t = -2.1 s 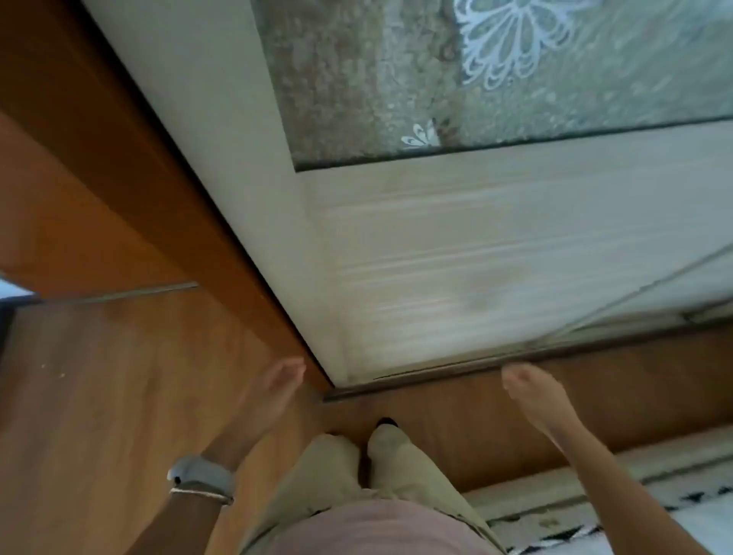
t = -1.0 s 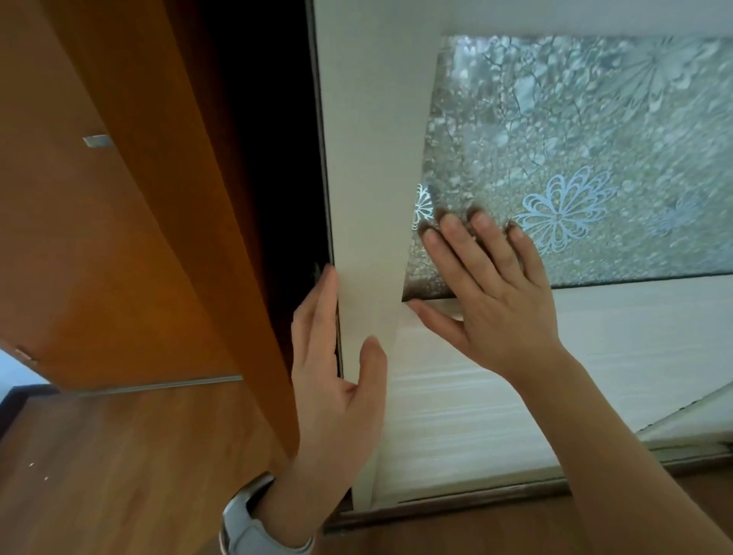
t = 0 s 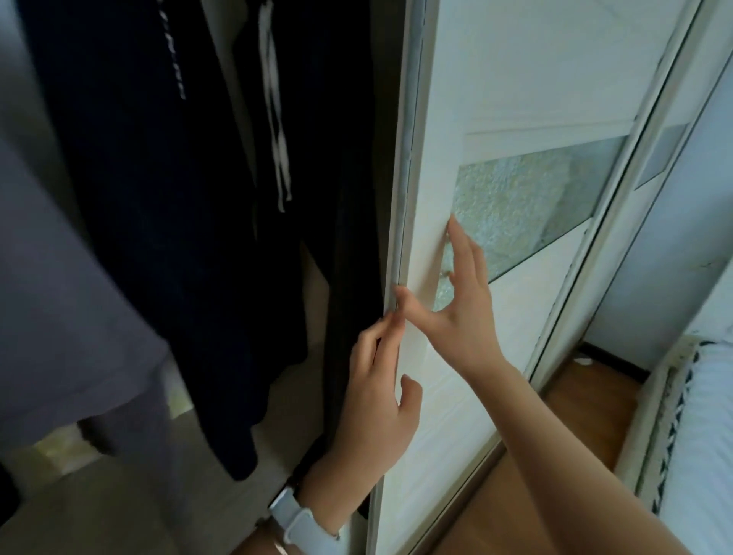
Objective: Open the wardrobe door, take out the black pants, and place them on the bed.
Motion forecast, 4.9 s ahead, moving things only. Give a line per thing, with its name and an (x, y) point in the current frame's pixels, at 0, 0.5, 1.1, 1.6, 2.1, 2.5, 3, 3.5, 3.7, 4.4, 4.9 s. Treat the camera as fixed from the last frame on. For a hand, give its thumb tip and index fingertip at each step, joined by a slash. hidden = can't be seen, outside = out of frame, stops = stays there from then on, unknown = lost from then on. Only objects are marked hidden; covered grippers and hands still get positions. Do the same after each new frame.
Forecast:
white sliding wardrobe door: (515, 229) (560, 204) (585, 193) (585, 166) stops
black pants on purple hanger: (326, 183) (326, 183) (326, 183) (326, 183) (326, 183) (291, 77) (275, 57) (204, 117) (152, 241) hidden hidden
black Li-Ning shirt on blue hanger: (160, 195) (160, 195) (160, 195) (160, 195) (160, 195) (126, 114) (94, 53) (19, 157) (213, 101) hidden hidden
left hand: (411, 372)/(408, 303) (476, 326)/(467, 264) (500, 302)/(508, 256) (404, 259)/(416, 247) outside outside outside outside outside unknown
right hand: (396, 286)/(451, 215) (460, 249)/(504, 197) (502, 230)/(540, 193) (464, 212)/(466, 184) outside outside outside outside outside unknown

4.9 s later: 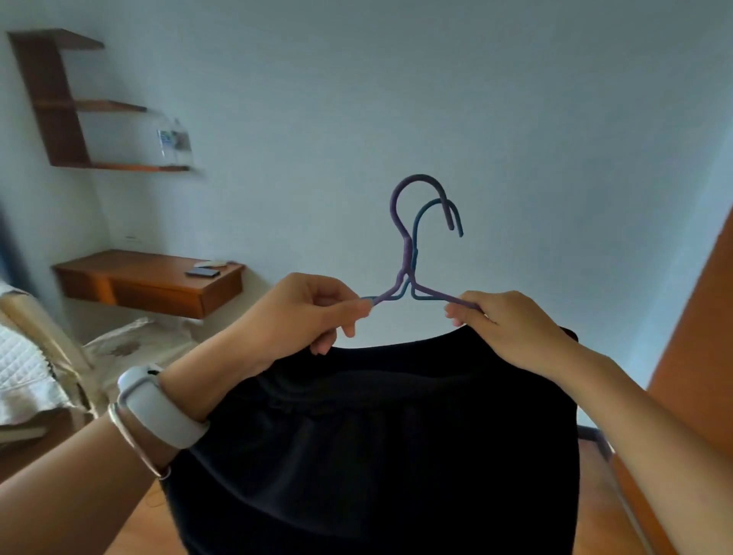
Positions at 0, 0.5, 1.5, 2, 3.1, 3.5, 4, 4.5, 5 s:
black pants on purple hanger: (378, 458) (358, 353) (207, 316) (103, 326) outside outside outside outside outside
black Li-Ning shirt on blue hanger: (401, 357) (365, 303) (158, 283) (34, 304) outside outside outside outside outside
left hand: (374, 298)/(364, 324) (351, 242)/(359, 257) (144, 250)/(144, 262) (23, 275)/(37, 282) outside unknown
right hand: (446, 301)/(448, 319) (398, 244)/(397, 255) (203, 227)/(196, 233) (89, 244)/(86, 253) outside unknown

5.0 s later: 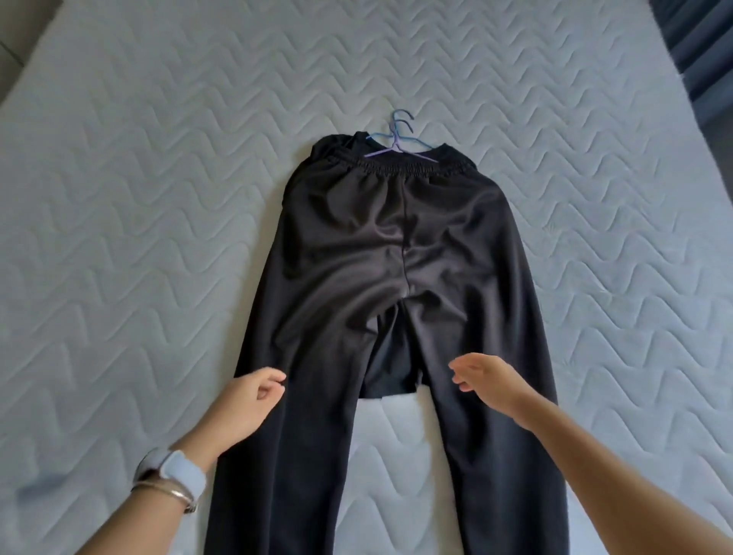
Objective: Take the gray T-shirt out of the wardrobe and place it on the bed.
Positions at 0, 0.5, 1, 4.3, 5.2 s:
left hand: (280, 386)/(287, 376) outside outside unknown
right hand: (463, 373)/(447, 375) outside outside unknown

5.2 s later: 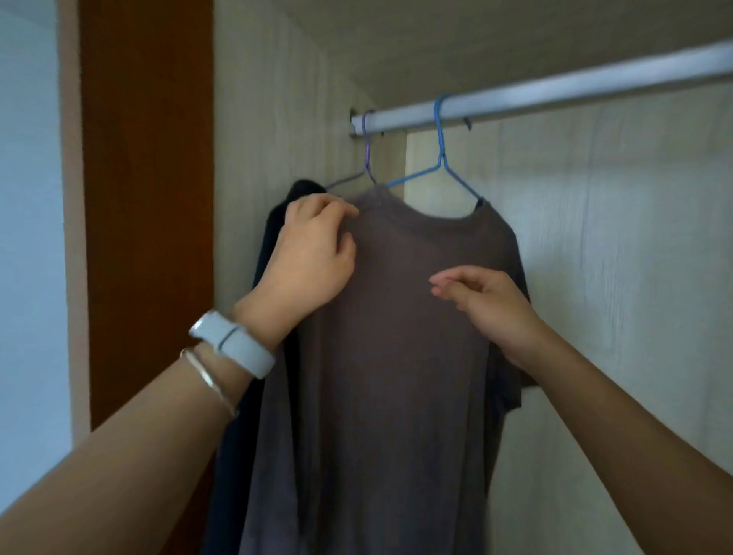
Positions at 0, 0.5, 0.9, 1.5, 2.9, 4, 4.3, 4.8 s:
gray T-shirt on blue hanger: (395, 378) (386, 307) (390, 283) (331, 445) hidden hidden hidden hidden
navy printed pants on purple hanger: (246, 423) (258, 354) (279, 284) (140, 534) hidden hidden hidden hidden
left hand: (346, 231)/(352, 210) (345, 185)/(339, 185) (354, 160)/(354, 156) (311, 276)/(327, 280) unknown
right hand: (438, 281)/(425, 279) (405, 179)/(398, 180) (407, 141)/(400, 137) (358, 252)/(344, 239) unknown

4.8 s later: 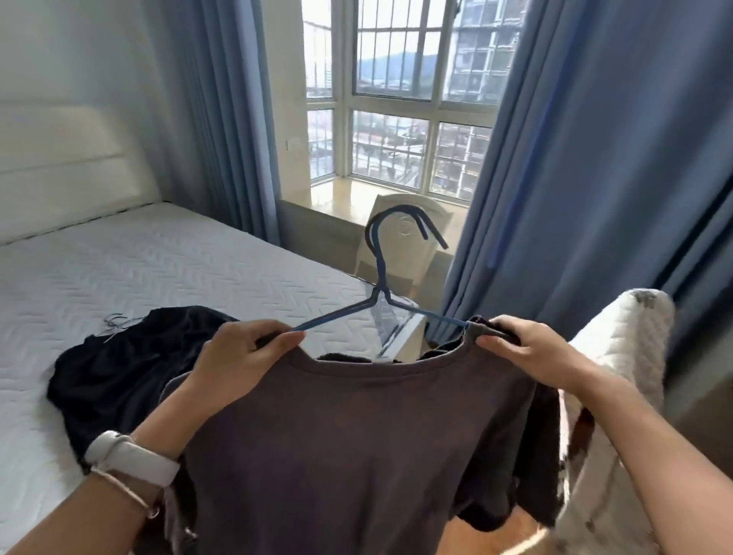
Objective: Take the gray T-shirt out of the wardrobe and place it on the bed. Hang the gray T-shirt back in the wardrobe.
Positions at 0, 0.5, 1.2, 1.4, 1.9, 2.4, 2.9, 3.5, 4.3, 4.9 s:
gray T-shirt on blue hanger: (338, 458) (374, 290) (323, 225) (307, 238) (278, 276) (276, 301) (276, 301) (282, 298) (313, 220) (317, 148)
navy printed pants on purple hanger: (349, 358) (362, 240) (278, 192) (261, 211) (248, 247) (240, 268) stops
left hand: (311, 327)/(310, 340) (332, 222)/(336, 224) (263, 175)/(258, 180) (244, 197)/(239, 203) (219, 245)/(217, 251) (253, 287)/(234, 300) (214, 293)/(201, 294) (234, 275)/(236, 280) (267, 202)/(258, 201) (243, 89)/(224, 84)
right hand: (475, 340)/(476, 340) (427, 209)/(428, 208) (319, 160)/(319, 162) (293, 179)/(294, 182) (266, 226)/(269, 225) (280, 285)/(275, 280) (280, 284)/(276, 281) (266, 266)/(270, 273) (276, 171)/(275, 178) (293, 77)/(287, 81)

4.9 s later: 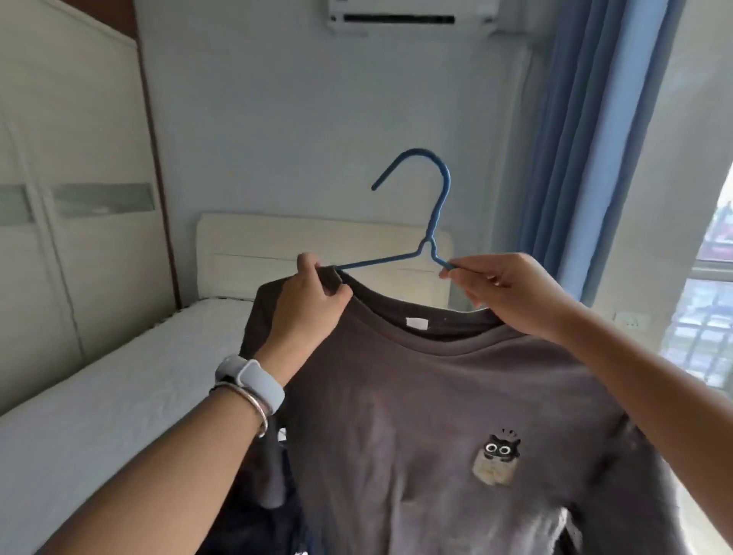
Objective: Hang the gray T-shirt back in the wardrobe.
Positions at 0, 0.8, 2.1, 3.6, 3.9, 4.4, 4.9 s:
gray T-shirt on blue hanger: (435, 446) hidden hidden outside outside outside outside

